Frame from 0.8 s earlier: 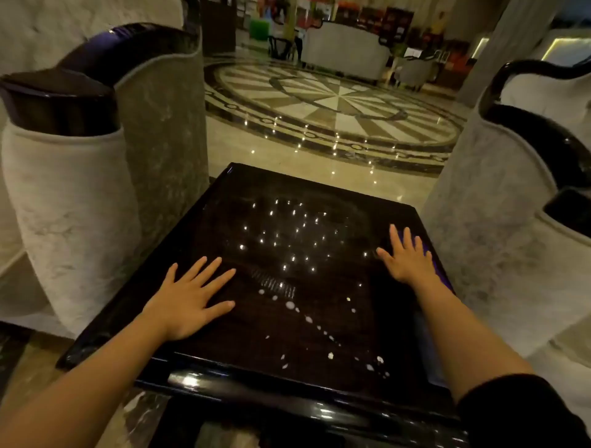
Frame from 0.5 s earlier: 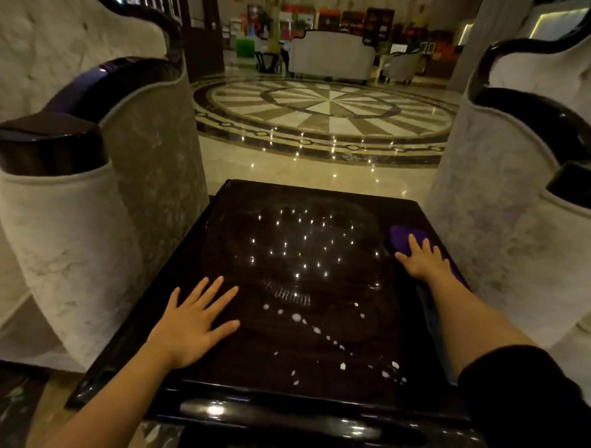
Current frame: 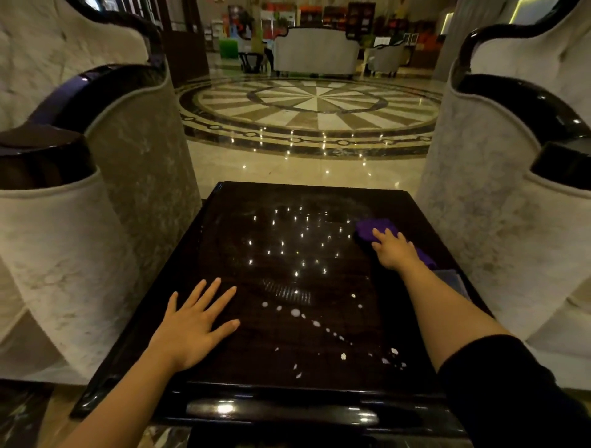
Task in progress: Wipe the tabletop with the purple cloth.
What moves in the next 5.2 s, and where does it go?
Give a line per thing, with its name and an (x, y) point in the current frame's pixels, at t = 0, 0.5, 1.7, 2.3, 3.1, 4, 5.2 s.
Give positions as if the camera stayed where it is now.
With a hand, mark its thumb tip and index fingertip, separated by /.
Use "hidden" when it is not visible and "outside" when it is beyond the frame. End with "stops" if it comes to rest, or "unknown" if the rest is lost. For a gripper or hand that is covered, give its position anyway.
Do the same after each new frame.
purple cloth: (385, 236) (330, 261) (252, 446) (353, 268) (348, 321) (248, 403) (398, 228)
left hand: (237, 317)/(227, 278) (237, 318)/(231, 280) (237, 317)/(231, 283) (236, 317)/(232, 282) (236, 318)/(231, 284) (238, 319)/(232, 283) (239, 302)/(237, 272)
right hand: (372, 243)/(374, 228) (318, 270)/(311, 253) outside/(243, 422) (363, 249)/(350, 234) (348, 337)/(342, 305) (266, 376)/(253, 365) (381, 239)/(393, 227)

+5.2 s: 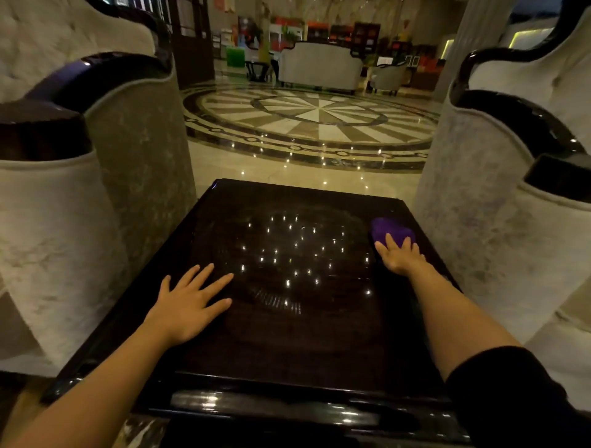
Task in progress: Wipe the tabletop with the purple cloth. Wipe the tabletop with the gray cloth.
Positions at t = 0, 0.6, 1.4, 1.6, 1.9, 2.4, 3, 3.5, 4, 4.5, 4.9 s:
purple cloth: (394, 236) (397, 248) stops
gray cloth: (449, 336) (449, 336) (409, 331) (370, 338) (303, 366) (250, 394) (329, 274) (316, 268) (238, 345) (181, 439) (385, 289)
right hand: (376, 245)/(389, 235) (413, 268)/(423, 245) (382, 301)/(380, 276) (343, 312)/(340, 283) (281, 349)/(271, 313) (260, 363)/(229, 347) (335, 251)/(338, 231) (312, 267)/(313, 248) (252, 351)/(233, 327) (251, 388)/(219, 378) (402, 280)/(391, 256)

